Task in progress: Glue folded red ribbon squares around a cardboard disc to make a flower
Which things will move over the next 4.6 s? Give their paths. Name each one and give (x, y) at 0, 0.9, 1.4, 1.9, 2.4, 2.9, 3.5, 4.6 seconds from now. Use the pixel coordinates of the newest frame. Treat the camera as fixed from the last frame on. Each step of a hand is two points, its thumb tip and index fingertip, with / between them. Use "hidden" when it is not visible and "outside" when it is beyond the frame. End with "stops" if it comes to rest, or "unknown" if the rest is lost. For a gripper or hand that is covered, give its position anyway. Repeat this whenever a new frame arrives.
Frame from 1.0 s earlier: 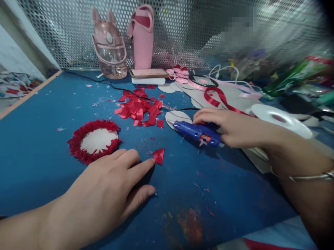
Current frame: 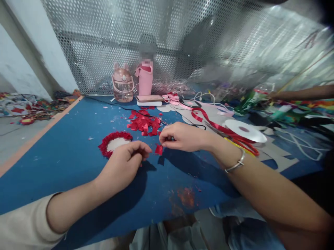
small red ribbon square: (159, 149) (150, 145) (150, 147) (151, 149) (152, 145) (150, 141) (148, 142) (152, 147)
left hand: (140, 158)/(151, 154) (152, 145)/(144, 154) (148, 140)/(149, 150) (152, 145)/(150, 158) (139, 134)/(152, 147) (149, 147)/(150, 151) (151, 142)/(149, 149) (154, 145)/(152, 150)
right hand: (164, 145)/(164, 149) (165, 145)/(156, 139) (156, 149)/(154, 151) (154, 151)/(155, 150) (154, 145)/(156, 148) (151, 140)/(156, 144) (153, 142)/(152, 139) (157, 146)/(160, 135)

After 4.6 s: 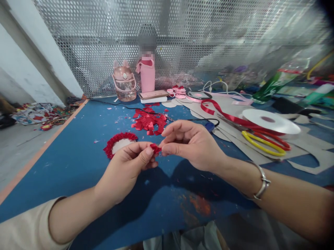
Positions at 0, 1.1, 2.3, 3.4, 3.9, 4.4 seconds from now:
blue hot glue gun: (205, 127) (205, 127) (205, 127) (205, 127) (197, 135) (193, 136)
cardboard disc with red ribbon petals: (121, 146) (121, 146) (121, 146) (121, 146) (130, 148) (140, 150)
left hand: (157, 147)/(156, 152) (161, 154)/(159, 154) (162, 154)/(160, 155) (163, 155)/(161, 162) (145, 136)/(142, 143) (135, 136)/(138, 136)
right hand: (162, 149)/(165, 136) (164, 152)/(159, 153) (163, 155)/(161, 160) (162, 149)/(158, 142) (200, 125)/(186, 128) (211, 133)/(190, 132)

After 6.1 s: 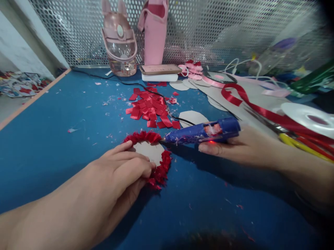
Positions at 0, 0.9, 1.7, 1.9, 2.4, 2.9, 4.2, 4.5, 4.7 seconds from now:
blue hot glue gun: (204, 133) (210, 133) (218, 118) stops
small red ribbon square: hidden hidden hidden hidden (149, 197) (140, 153) (156, 139) (154, 138) (152, 139)
cardboard disc with red ribbon petals: (148, 157) (148, 157) (133, 163) stops
left hand: (136, 178)/(150, 183) (137, 176)/(152, 179) (158, 179)/(148, 192) (169, 214)/(158, 209) (161, 211)/(148, 219) (134, 159)/(134, 174) (151, 135)/(153, 138) stops
right hand: (195, 149)/(202, 151) (204, 149)/(205, 149) (210, 146)/(185, 137) (155, 230)/(121, 206) (154, 201)/(148, 200) (154, 157)/(143, 147) (168, 136)/(169, 143) (161, 137)/(159, 144) (158, 138)/(158, 145)

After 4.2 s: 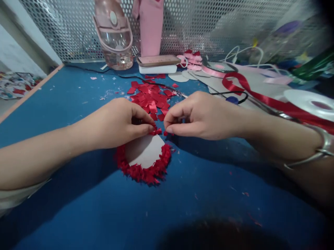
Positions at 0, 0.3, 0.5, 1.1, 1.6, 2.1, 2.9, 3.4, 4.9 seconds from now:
cardboard disc with red ribbon petals: (145, 152) (145, 152) (145, 152) (145, 152) (153, 147) (174, 155) (174, 126) (165, 149) (116, 131)
left hand: (152, 128)/(154, 131) (151, 128)/(154, 132) (151, 128)/(154, 132) (148, 137)/(155, 132) (151, 123)/(157, 120) unknown
right hand: (169, 128)/(171, 135) (162, 129)/(161, 136) (159, 130)/(159, 137) (156, 127)/(172, 122) (158, 147)/(169, 149) (183, 154)/(185, 160) (194, 129)/(177, 143) (201, 134)/(186, 133) (166, 120)/(165, 110)

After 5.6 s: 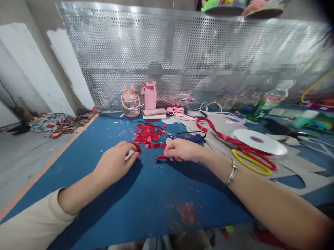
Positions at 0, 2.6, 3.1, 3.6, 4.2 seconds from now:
blue hot glue gun: (191, 140) hidden (191, 152) (186, 151) (187, 145)
small red ribbon strip: (162, 158) (165, 164) stops
left hand: (137, 152)/(137, 153) (159, 176)/(163, 167) (159, 176)/(162, 168) (159, 177)/(162, 168) (159, 177)/(163, 163)

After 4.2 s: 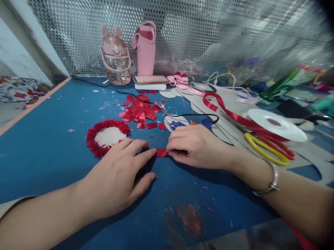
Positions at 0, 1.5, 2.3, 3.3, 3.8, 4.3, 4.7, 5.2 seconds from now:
small red ribbon strip: (162, 153) (156, 163) (161, 154) (156, 155) (158, 157) (149, 146) (151, 152) (150, 151)
left hand: (154, 170)/(159, 151) (150, 141)/(161, 171) (159, 156)/(159, 153) (160, 152)/(157, 163) (162, 157)/(158, 166) (149, 146)/(147, 157) (151, 152)/(155, 160) (152, 152)/(157, 159)
right hand: (170, 148)/(171, 154) (163, 164)/(165, 168) (164, 154)/(168, 158) (157, 160)/(163, 159) (165, 156)/(165, 143) (158, 147)/(156, 146) (157, 153)/(161, 144) (155, 154)/(159, 155)

